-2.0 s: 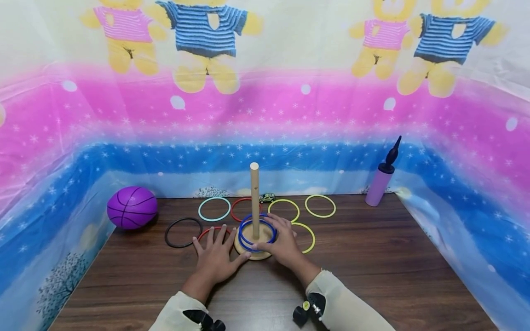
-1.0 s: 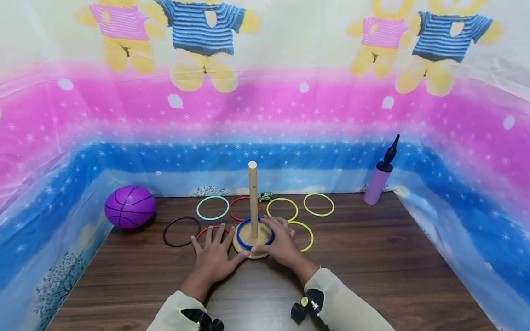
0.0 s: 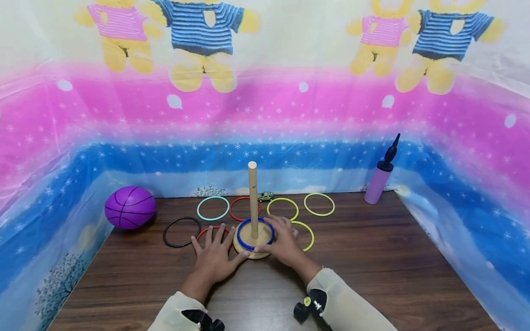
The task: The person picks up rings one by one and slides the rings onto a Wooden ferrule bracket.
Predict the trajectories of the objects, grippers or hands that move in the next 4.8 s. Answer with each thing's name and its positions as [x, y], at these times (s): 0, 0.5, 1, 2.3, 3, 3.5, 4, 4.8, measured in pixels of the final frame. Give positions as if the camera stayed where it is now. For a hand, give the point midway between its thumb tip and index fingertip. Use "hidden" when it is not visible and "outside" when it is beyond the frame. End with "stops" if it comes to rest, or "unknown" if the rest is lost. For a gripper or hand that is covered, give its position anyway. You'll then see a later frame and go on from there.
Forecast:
black plastic ring: [181, 232] [181, 232] [181, 232] [181, 232] [181, 232] [182, 232] [179, 234] [181, 220]
right hand: [254, 229] [258, 230] [264, 232] stops

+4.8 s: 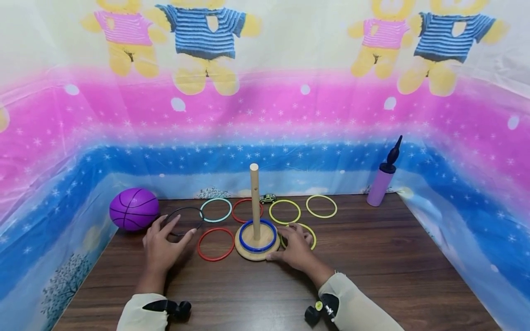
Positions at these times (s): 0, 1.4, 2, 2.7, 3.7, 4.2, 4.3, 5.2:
black plastic ring: [184, 222] [217, 165] [238, 165] [254, 193] [258, 226] [258, 231] stops
left hand: [186, 221] [214, 167] [235, 167] [249, 193] [249, 223] [249, 227] stops

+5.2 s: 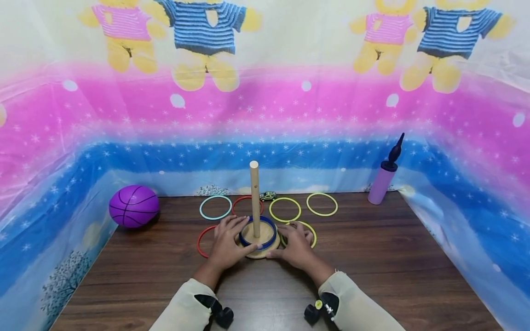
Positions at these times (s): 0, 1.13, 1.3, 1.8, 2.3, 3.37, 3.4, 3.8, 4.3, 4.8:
left hand: [250, 227] [246, 225] [241, 223] [226, 211] [220, 205] [216, 218] [216, 219] [217, 229] [220, 236] [220, 239]

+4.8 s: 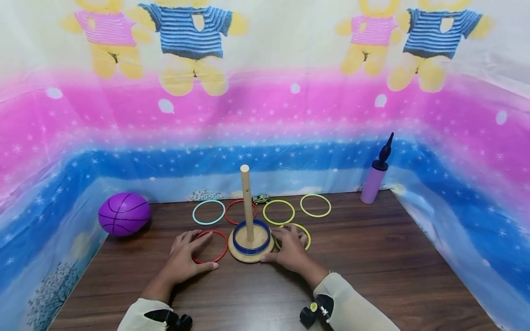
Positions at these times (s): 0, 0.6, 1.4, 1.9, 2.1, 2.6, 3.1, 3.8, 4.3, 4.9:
red plastic ring: [209, 246] [208, 247] [202, 236] [199, 219] [200, 211] [205, 186] [210, 167] [236, 175] [245, 195] [245, 215]
left hand: [213, 244] [211, 243] [204, 230] [202, 215] [203, 206] [207, 184] [212, 166] [236, 175] [243, 192] [244, 211]

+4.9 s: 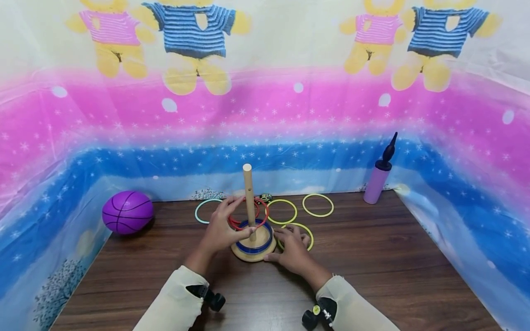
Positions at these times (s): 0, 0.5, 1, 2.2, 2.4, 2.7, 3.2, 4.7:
red plastic ring: [248, 214] [252, 228] [254, 232] stops
left hand: [246, 210] [249, 222] [250, 227] [249, 227] [248, 226] [241, 223] [222, 215] [212, 209]

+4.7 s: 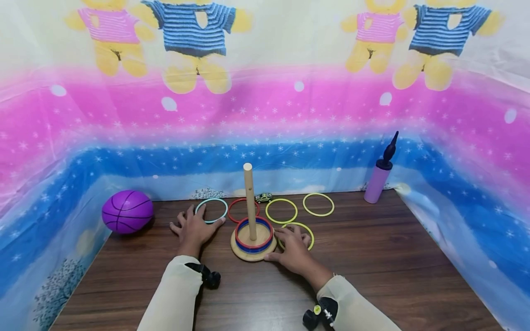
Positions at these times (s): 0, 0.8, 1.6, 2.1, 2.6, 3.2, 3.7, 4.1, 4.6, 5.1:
light blue plastic ring: [211, 211] [211, 212] [206, 202] [208, 192] [213, 176] [219, 160] [235, 165] [244, 179] [247, 197] [250, 211]
left hand: [212, 209] [212, 209] [205, 200] [208, 192] [212, 177] [218, 163] [234, 167] [242, 181] [242, 197] [245, 210]

